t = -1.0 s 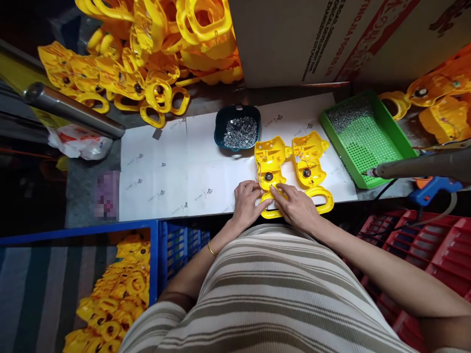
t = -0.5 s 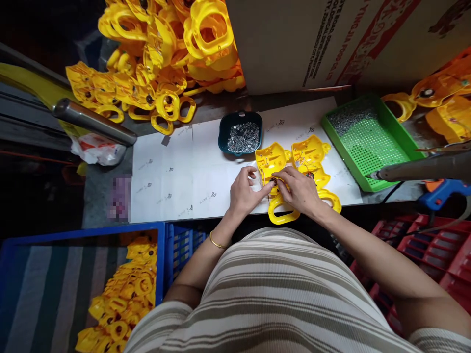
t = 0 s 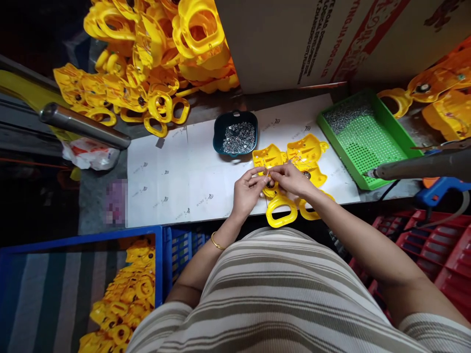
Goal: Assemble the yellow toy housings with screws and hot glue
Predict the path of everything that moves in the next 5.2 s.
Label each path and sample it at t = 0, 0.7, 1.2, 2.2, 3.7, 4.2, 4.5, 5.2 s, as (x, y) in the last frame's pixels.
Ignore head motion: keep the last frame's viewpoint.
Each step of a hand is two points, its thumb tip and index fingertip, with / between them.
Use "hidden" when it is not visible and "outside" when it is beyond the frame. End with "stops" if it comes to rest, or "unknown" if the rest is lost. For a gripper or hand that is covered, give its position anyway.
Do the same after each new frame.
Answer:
yellow toy housing with loop handle: (275, 182) (275, 184) (276, 186) (272, 190) (268, 190) stops
left hand: (270, 178)/(265, 170) (267, 181)/(262, 169) (271, 177)/(273, 165) (276, 171)/(275, 164) (274, 173)/(276, 169) (268, 173)/(268, 169) stops
right hand: (270, 176)/(269, 184) (271, 171)/(269, 174) (274, 172)/(271, 172) (279, 169)/(280, 170) (280, 168)/(278, 169) (277, 172)/(276, 170) (276, 173)/(276, 170) (269, 175)/(265, 169)

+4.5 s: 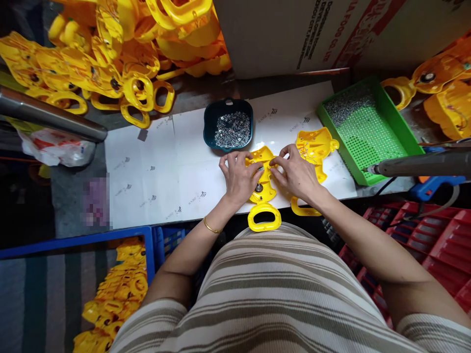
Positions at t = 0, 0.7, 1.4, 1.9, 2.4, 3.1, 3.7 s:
grey electric screwdriver: (427, 165) (427, 165) (427, 165) (427, 165) (427, 165) outside outside
right hand: (272, 169)/(272, 165) (265, 172)/(261, 164) (271, 168)/(267, 167) (271, 167)/(266, 166) unknown

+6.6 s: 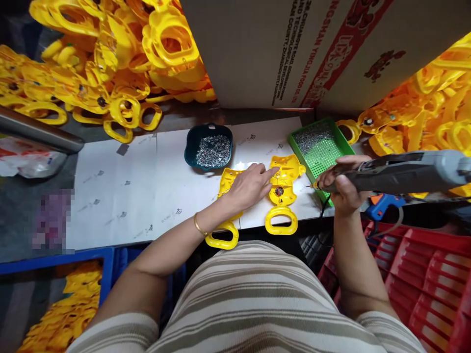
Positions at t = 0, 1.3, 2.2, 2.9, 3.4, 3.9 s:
grey electric screwdriver: (401, 174) (387, 214) stops
left hand: (268, 184)/(275, 171) (279, 180)/(280, 178) (280, 174)/(280, 172) (294, 188)/(295, 158) (275, 177)/(288, 163) (287, 179)/(292, 160)
right hand: (339, 177)/(341, 162) (286, 176)/(282, 181) (290, 176)/(285, 176) (289, 171)/(289, 174) stops

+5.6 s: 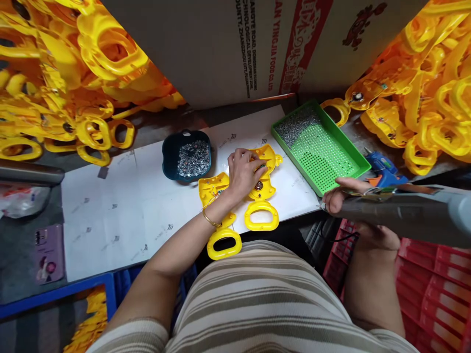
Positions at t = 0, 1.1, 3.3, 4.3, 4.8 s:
yellow toy housing with loop handle: (219, 212) (219, 212) (219, 212) (240, 195) (238, 196)
grey electric screwdriver: (408, 211) (383, 115) hidden (371, 203) (406, 240)
left hand: (266, 167)/(266, 161) (267, 165)/(267, 161) (266, 169)/(266, 164) (258, 210)/(261, 185) (200, 163)/(196, 154)
right hand: (372, 221)/(337, 178) (335, 121)/(326, 108) unknown

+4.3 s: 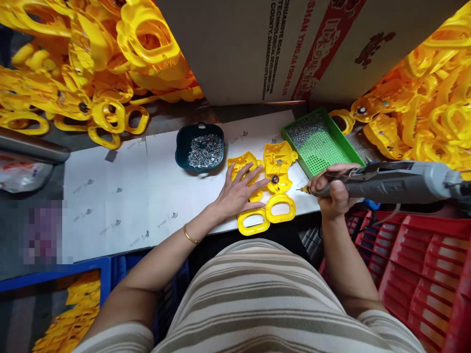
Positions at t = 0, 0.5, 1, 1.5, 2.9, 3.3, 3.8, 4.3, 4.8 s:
grey electric screwdriver: (390, 183) (414, 210) (414, 216) (412, 218) (401, 211) (401, 209) (392, 206) stops
left hand: (264, 205)/(269, 181) (211, 155)/(207, 147) (213, 155)/(211, 151) (208, 150)/(206, 149) (253, 184)/(259, 178) (274, 204)/(278, 183) (276, 206)/(280, 184) (277, 207)/(281, 186) (282, 208)/(284, 189)
right hand: (334, 182)/(333, 172) (355, 203)/(356, 189) (348, 206)/(350, 192) (344, 208)/(346, 195) (338, 207)/(336, 193) (342, 215)/(332, 195) (342, 211)/(328, 195) (343, 212)/(327, 196) (350, 210)/(333, 191)

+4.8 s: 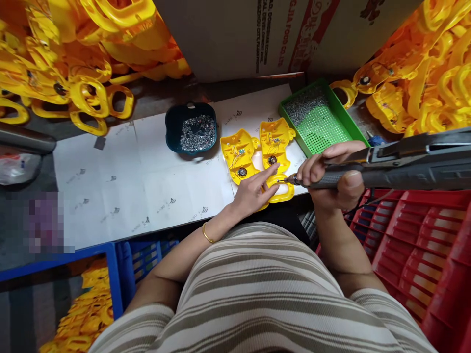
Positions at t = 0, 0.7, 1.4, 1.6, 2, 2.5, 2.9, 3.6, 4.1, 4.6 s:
grey electric screwdriver: (394, 167) (353, 138) (375, 138) (384, 138) (394, 157) (386, 160) (392, 167) (377, 168) (369, 166) (371, 170)
left hand: (279, 188)/(280, 168) (278, 207)/(278, 187) (279, 204)/(272, 195) (281, 210)/(273, 200) (208, 135)/(203, 130) (206, 139)/(205, 135) (200, 133)/(198, 132) (266, 184)/(267, 180) (269, 190)/(269, 185) (270, 188)/(268, 186)
right hand: (346, 175)/(329, 160) (304, 148)/(304, 136) unknown

